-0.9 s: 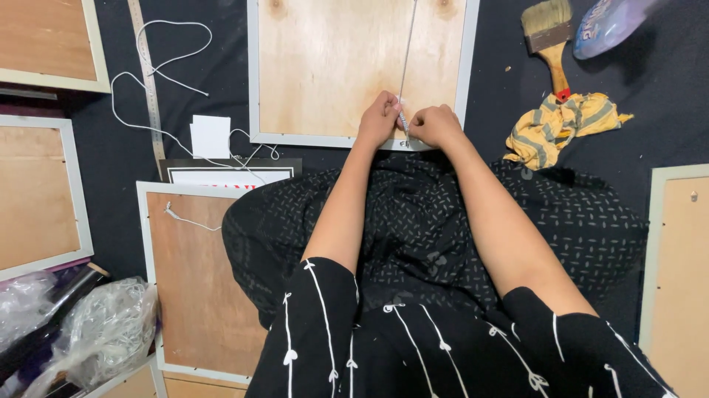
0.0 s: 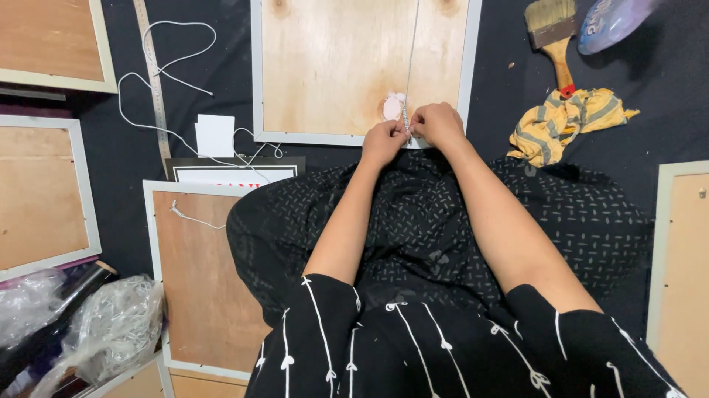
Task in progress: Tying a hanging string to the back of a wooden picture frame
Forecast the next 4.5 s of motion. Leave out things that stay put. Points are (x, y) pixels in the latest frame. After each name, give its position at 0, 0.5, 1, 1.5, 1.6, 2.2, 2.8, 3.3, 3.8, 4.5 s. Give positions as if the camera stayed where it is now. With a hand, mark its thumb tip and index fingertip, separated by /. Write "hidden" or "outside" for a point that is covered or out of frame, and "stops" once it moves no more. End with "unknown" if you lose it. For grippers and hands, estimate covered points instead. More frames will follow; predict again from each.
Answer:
left hand: (407, 137)/(406, 137) (407, 138)/(406, 138) (401, 134)/(401, 135) (408, 144)/(403, 140) (407, 142)/(402, 140) (393, 123)/(396, 125) (411, 98)/(412, 99) (415, 95)/(413, 93) (404, 85)/(405, 84) (403, 132)/(401, 127)
right hand: (413, 129)/(415, 129) (410, 137)/(410, 132) (409, 132)/(410, 134) (412, 134)/(408, 134) (411, 134)/(408, 134) (404, 139)/(407, 137) (404, 130)/(410, 122) (406, 108)/(407, 108) (400, 120)/(401, 120) (415, 103)/(412, 103)

